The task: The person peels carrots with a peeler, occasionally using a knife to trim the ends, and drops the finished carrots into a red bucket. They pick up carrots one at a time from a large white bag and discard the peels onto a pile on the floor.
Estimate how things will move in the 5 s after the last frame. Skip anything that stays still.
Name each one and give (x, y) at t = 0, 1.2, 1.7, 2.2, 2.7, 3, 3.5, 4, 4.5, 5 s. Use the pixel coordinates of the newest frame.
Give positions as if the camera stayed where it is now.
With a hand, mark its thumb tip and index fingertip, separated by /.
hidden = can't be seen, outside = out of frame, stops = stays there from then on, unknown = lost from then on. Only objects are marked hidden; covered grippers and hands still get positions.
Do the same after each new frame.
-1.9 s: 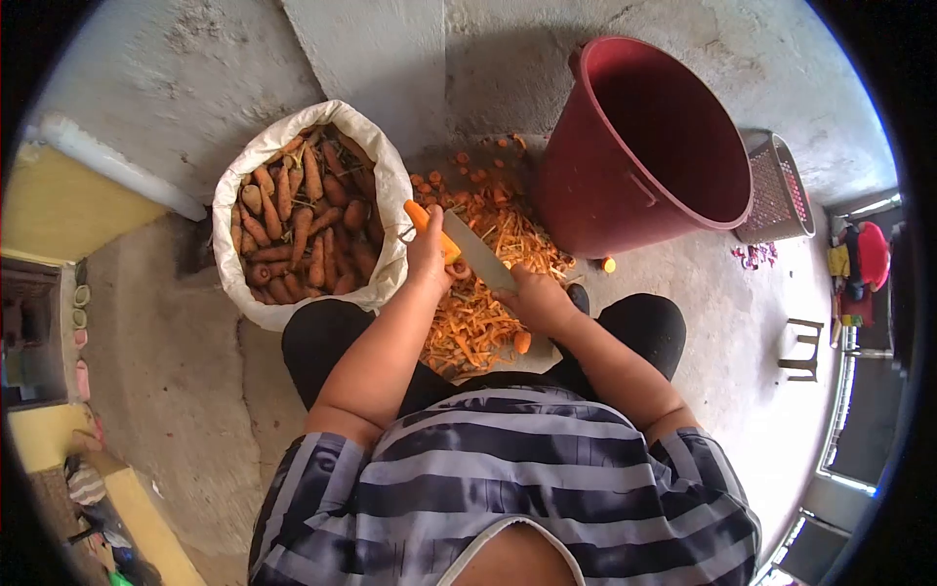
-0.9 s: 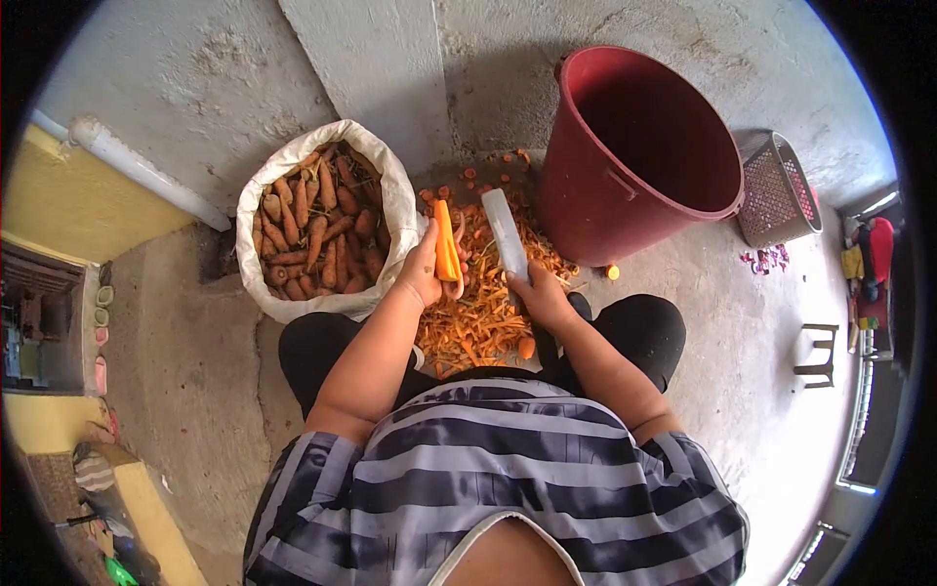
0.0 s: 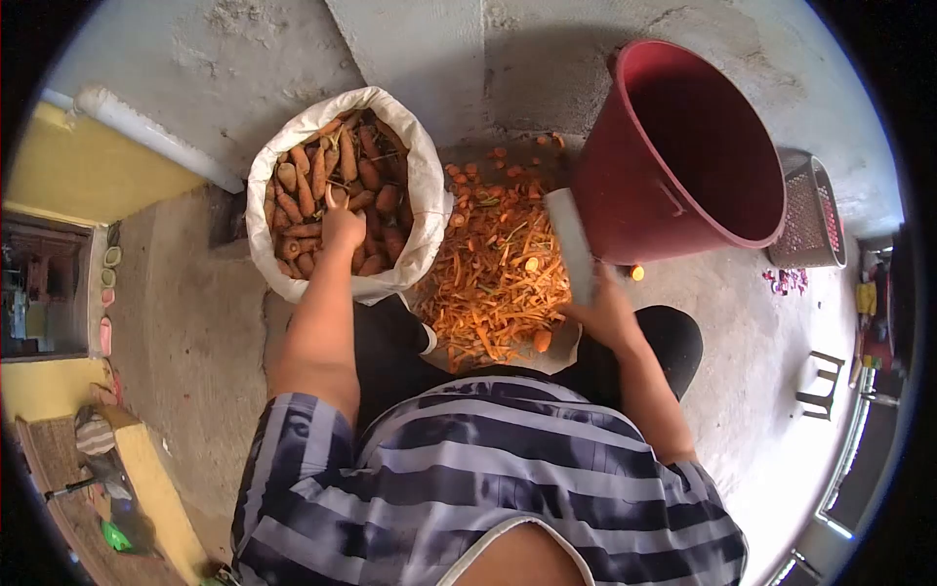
large kitchen knife: (580, 267) (683, 359) stops
peach Y-shaped peeler: (338, 209) (477, 261) (574, 250) (554, 317) (540, 296) (605, 239) (595, 239) (573, 244) (537, 278) (535, 291)
medium carrot: hidden (472, 239) (478, 272) (498, 310) (504, 320) (500, 314) (500, 314) (505, 316) (505, 322) (505, 325)
left hand: (360, 216)/(340, 212) (469, 231)/(491, 227) (475, 253)/(488, 261) (503, 273)/(529, 274) (508, 285)/(526, 298) (496, 293)/(523, 296) (496, 294)/(521, 296) (502, 295)/(527, 303) stops
right hand: (564, 307)/(593, 268) (492, 257)/(464, 279) (589, 262)/(579, 269) (574, 334)/(583, 299) (564, 255)/(571, 245) (625, 214)/(635, 215) (615, 212)/(627, 217) (595, 211)/(605, 216) (558, 230)/(566, 230) (551, 241)/(560, 243)

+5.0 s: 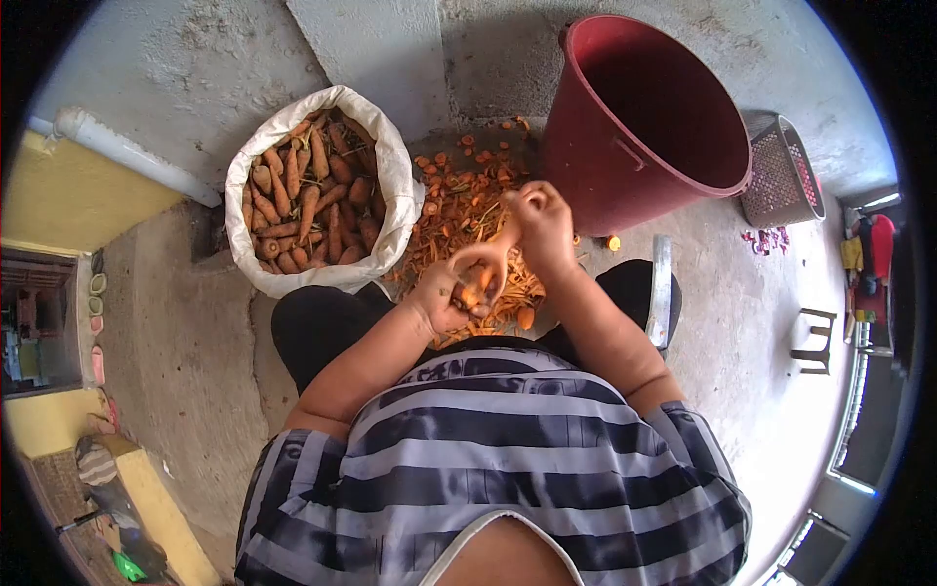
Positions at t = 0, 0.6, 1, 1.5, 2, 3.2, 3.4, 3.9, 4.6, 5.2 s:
peach Y-shaped peeler: (501, 243) (520, 220) (502, 255) (508, 246) (495, 253) (505, 239) (540, 207) (512, 241) (499, 249) (539, 201)
right hand: (510, 193)/(520, 195) (532, 180)/(540, 183) (510, 193)/(521, 201) (522, 183)/(525, 192) (497, 195)/(508, 203) (520, 181)/(527, 191) (563, 157)/(569, 168) (527, 178)/(535, 189) (511, 184)/(522, 193) (555, 160)/(563, 168)

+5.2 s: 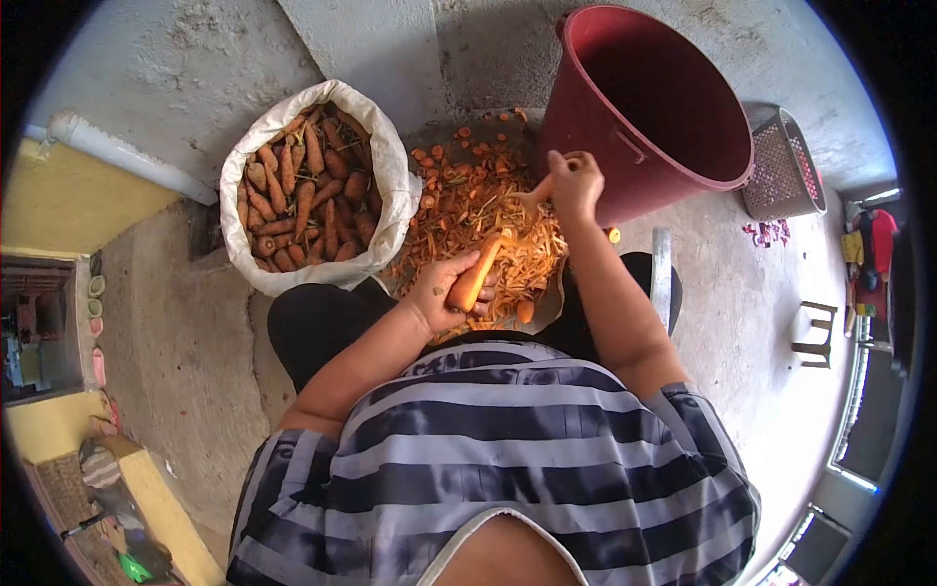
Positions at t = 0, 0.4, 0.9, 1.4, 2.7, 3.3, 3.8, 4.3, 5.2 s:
large kitchen knife: (660, 289) (660, 289) (660, 289) (660, 289) (660, 289) (660, 289) (660, 289) (657, 315) (495, 247)
peach Y-shaped peeler: (537, 195) (500, 240) (495, 251) (493, 250) (540, 193) (525, 207) (513, 233) (457, 265) (439, 252)
left hand: (473, 250)/(493, 252) (471, 246)/(492, 250) (471, 244)/(494, 247) (467, 244)/(485, 246) (473, 252)/(491, 258) (472, 255)/(488, 261) (466, 237)/(496, 242) (486, 283)/(492, 270) (483, 289)/(482, 265)
right hand: (554, 152)/(562, 161) (502, 182)/(512, 191) (498, 189)/(505, 198) (491, 194)/(505, 200) (552, 149)/(560, 159) (540, 153)/(547, 164) (513, 243)/(523, 226) (641, 331)/(672, 320) (483, 267)/(512, 259)

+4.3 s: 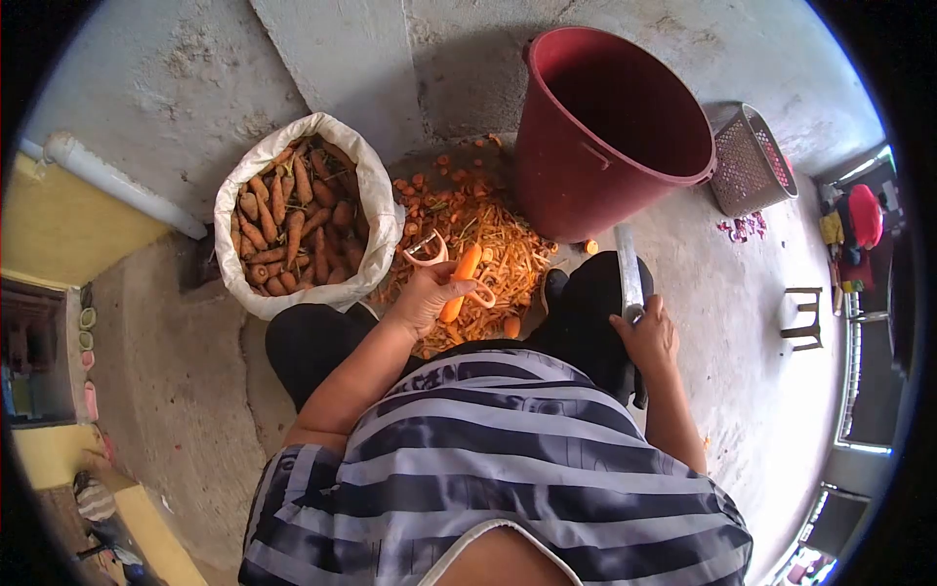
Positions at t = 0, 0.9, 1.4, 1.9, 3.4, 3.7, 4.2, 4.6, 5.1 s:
large kitchen knife: (632, 297) (478, 243) (471, 232) (448, 247) (511, 270) (513, 275) (579, 232) (626, 277) (626, 277)
peach Y-shaped peeler: (444, 270) (427, 258) hidden hidden (424, 242) (487, 85) (288, 246) (294, 248) (313, 193)
medium carrot: (460, 283) (456, 280) (446, 271) (447, 273) (454, 255) (583, 62) hidden hidden hidden
left hand: (472, 283)/(476, 273) (469, 289)/(467, 267) (446, 238)/(462, 245) (444, 241)/(459, 246) (457, 263)/(451, 255) (526, 92)/(528, 76) (312, 236)/(313, 244) (314, 254)/(303, 258) (345, 191)/(332, 186)
right hand: (621, 318)/(650, 306) (467, 268)/(494, 263) (462, 302)/(501, 252) (446, 296)/(480, 255) (509, 233)/(504, 267) (506, 248)/(502, 278) (567, 260)/(589, 250) (610, 287)/(636, 270) (501, 218)/(497, 230)

